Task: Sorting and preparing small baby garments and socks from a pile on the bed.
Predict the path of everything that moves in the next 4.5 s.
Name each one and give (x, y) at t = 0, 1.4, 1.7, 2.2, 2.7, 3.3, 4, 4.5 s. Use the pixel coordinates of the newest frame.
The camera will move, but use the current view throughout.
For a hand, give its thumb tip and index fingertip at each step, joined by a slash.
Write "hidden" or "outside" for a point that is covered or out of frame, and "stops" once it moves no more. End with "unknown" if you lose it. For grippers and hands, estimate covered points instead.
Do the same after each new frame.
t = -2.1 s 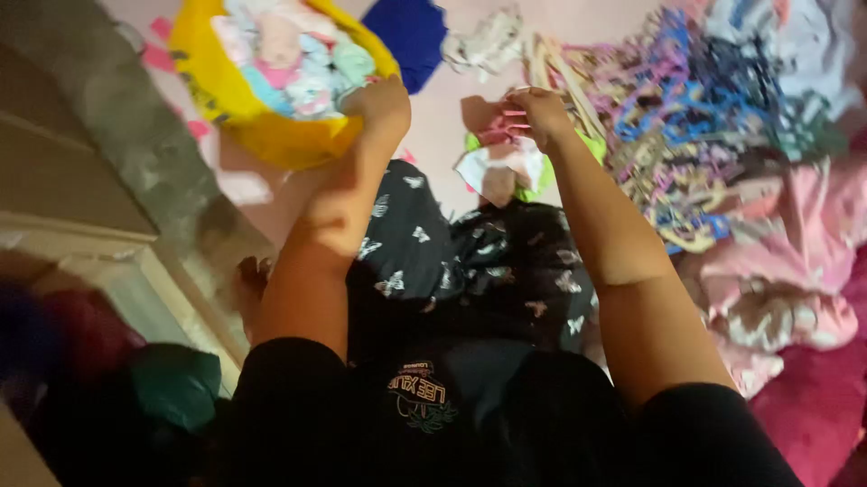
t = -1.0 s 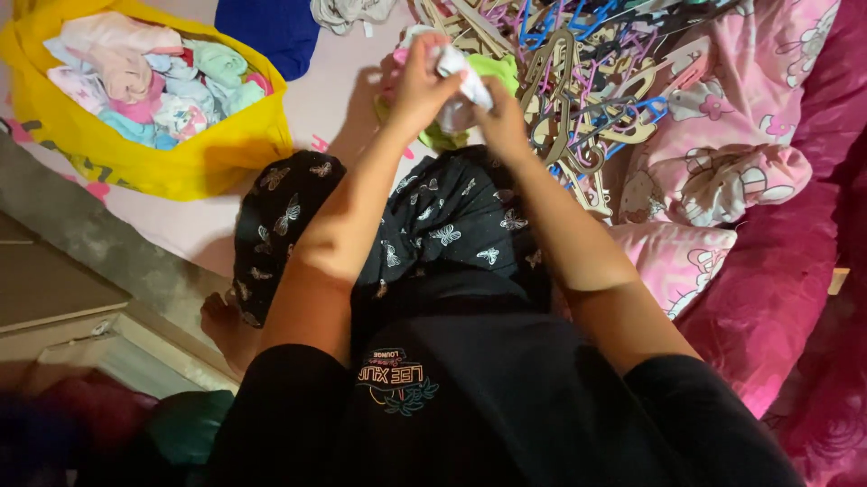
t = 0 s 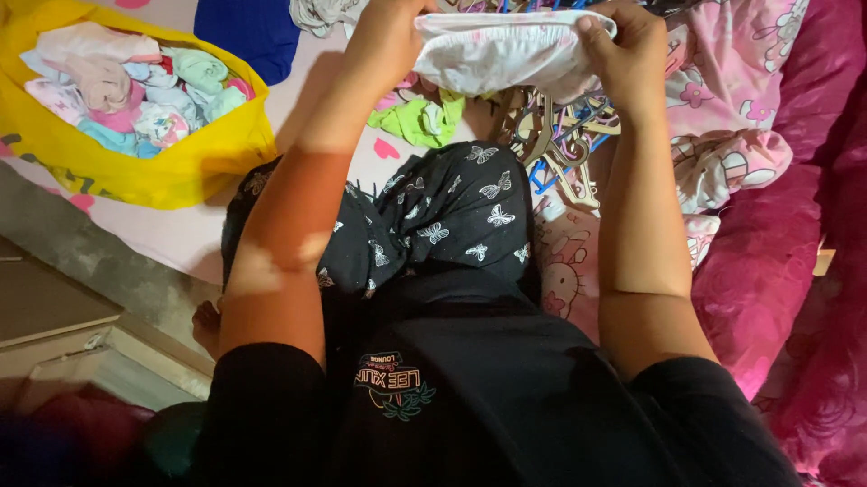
white underwear with pink print: (508, 51) (487, 150) (489, 156) (485, 163) (478, 156) (475, 155) (465, 167) (454, 171)
left hand: (415, 23)/(430, 9) (479, 185)/(477, 166) (471, 172)/(470, 161) (466, 188)/(471, 185) (474, 182)/(470, 173) (466, 185)/(469, 171) (470, 181)/(460, 164) (472, 145)/(476, 137)
right hand: (581, 19)/(580, 23) (500, 183)/(499, 168) (503, 169)/(505, 161) (502, 187)/(502, 177) (493, 181)/(499, 172) (492, 187)/(493, 173) (485, 169)/(481, 165) (482, 141)/(486, 136)

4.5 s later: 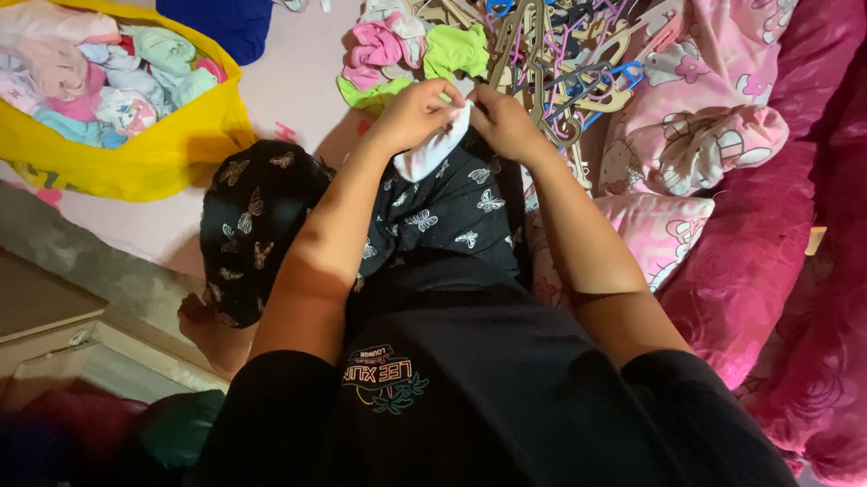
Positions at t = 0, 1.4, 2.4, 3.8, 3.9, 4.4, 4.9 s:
white underwear with pink print: (436, 146) (470, 133) (445, 92) (446, 64) (441, 66) (436, 67) (436, 75)
left hand: (456, 116)/(460, 107) (460, 120)/(476, 102) (436, 81)/(413, 58) (446, 67)/(445, 57) (440, 60)/(440, 59) (436, 61)/(437, 54) (412, 48)/(430, 47)
right hand: (467, 112)/(471, 106) (467, 100)/(478, 93) (470, 91)/(482, 83) (445, 93)/(450, 67) (443, 85)/(453, 56) (443, 80)/(449, 67) (459, 59)/(446, 53)

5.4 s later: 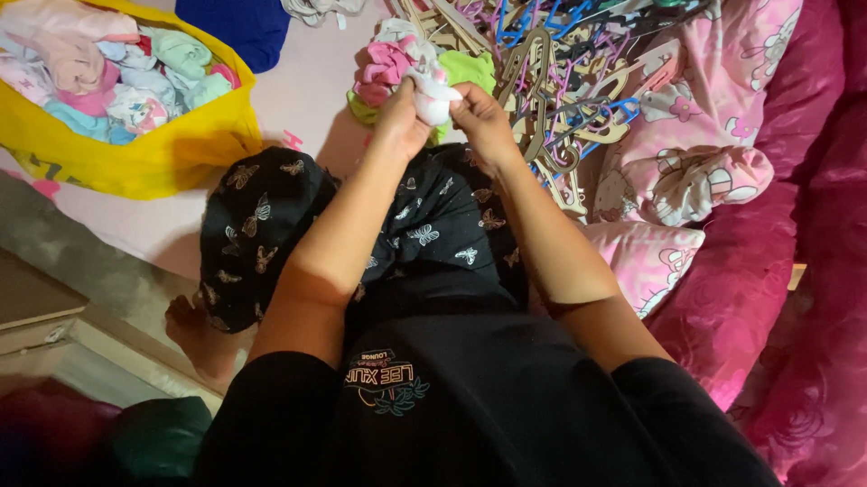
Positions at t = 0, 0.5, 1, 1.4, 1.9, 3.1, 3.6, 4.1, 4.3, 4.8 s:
white underwear with pink print: (432, 97) (432, 110) (443, 113) (444, 111) (428, 107) (415, 101) (356, 39) (140, 76) (181, 81) (181, 81)
off-white underwear with thin straps: (321, 9) (321, 9) (321, 9) (321, 9) (321, 9) (321, 9) (321, 9) (321, 9) (321, 9) outside
left hand: (407, 77)/(429, 73) (404, 72)/(432, 78) (432, 93)/(442, 93) (430, 102)/(435, 103) (408, 93)/(419, 88) (392, 72)/(412, 78) (367, 45)/(349, 34) (210, 82)/(206, 79) (226, 47)/(216, 34) (322, 18)/(317, 6)
right hand: (450, 101)/(444, 98) (461, 93)/(436, 99) (454, 96)/(441, 107) (449, 102)/(446, 105) (439, 115)/(452, 100) (436, 90)/(442, 98) (399, 86)/(392, 63) (370, 102)/(367, 99) (374, 95)/(373, 92) (430, 59)/(440, 64)

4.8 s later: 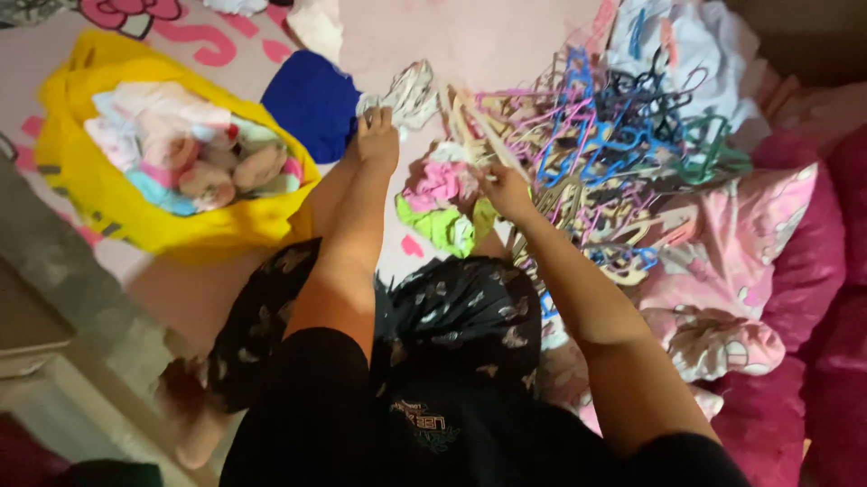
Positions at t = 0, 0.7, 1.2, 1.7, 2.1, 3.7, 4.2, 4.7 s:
off-white underwear with thin straps: (406, 97) (487, 189) (561, 217) (521, 206) (531, 226) (501, 183) (506, 194) (512, 183)
left hand: (391, 133)/(388, 125) (505, 165)/(510, 138) (504, 209)/(508, 186) (495, 145)/(496, 156) (548, 189)/(556, 191) unknown
right hand: (473, 175)/(479, 180) (500, 192)/(514, 170) (579, 197)/(574, 193) (612, 194)/(623, 208) (544, 237)/(534, 209) (594, 235)/(583, 238) (504, 232)/(496, 215) (573, 235)/(575, 226)

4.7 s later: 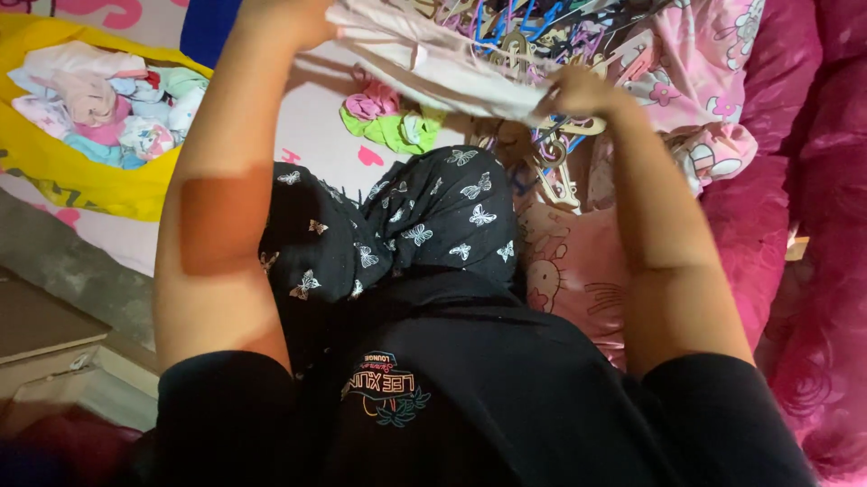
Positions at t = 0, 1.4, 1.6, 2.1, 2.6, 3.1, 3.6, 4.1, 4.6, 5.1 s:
off-white underwear with thin straps: (440, 68) (472, 188) (476, 184) (471, 182) (473, 177) (471, 174) (473, 179) (471, 171) (469, 174) (474, 185)
left hand: (342, 36)/(323, 14) (473, 184)/(469, 172) (471, 180)/(472, 169) (446, 191)/(450, 185) (451, 208)/(451, 193) (450, 197)/(451, 188) (448, 192)/(456, 189) (454, 177)/(451, 177) (452, 177)/(451, 174) (468, 193)/(460, 183)
right hand: (538, 111)/(541, 99) (505, 181)/(504, 174) (496, 184)/(497, 172) (494, 190)/(495, 177) (487, 209)/(497, 197) (495, 196)/(497, 184) (495, 195)/(494, 187) (491, 183)/(494, 176) (487, 190)/(489, 175) (488, 191)/(490, 182)

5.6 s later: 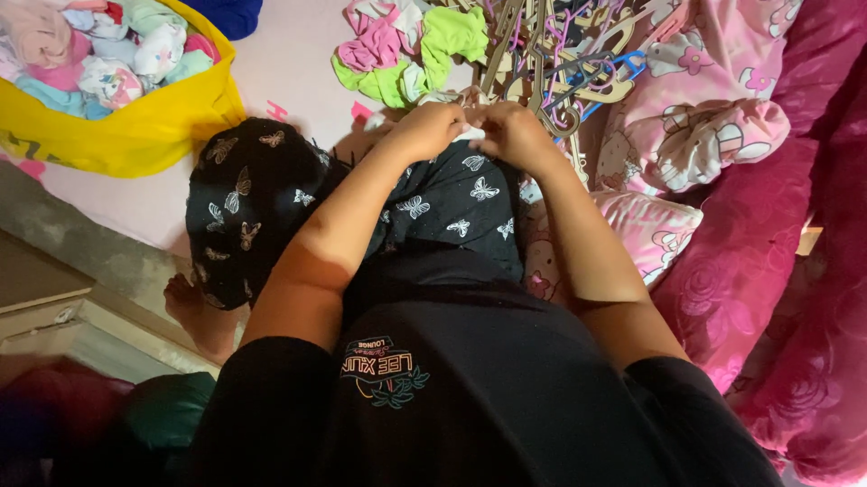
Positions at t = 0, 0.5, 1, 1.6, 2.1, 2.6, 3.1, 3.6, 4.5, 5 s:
off-white underwear with thin straps: (467, 129) (463, 131) (461, 122) (451, 132) (469, 155) (446, 147) (450, 150) (486, 142) (475, 134) (477, 145)
left hand: (464, 129)/(459, 127) (458, 138)/(448, 130) (454, 124)/(448, 124) (460, 115)/(455, 108) (466, 137)/(486, 131) (476, 101)/(471, 103) (454, 128)/(475, 125) (477, 128)/(481, 115) (466, 128)/(479, 121) (464, 144)/(473, 131)
right hand: (470, 145)/(479, 122) (468, 140)/(481, 125) (467, 138)/(472, 118) (464, 140)/(464, 122) (470, 135)/(472, 121) (467, 136)/(467, 123) (477, 128)/(478, 119) (469, 143)/(468, 124) (481, 143)/(477, 125) (482, 141)/(473, 132)

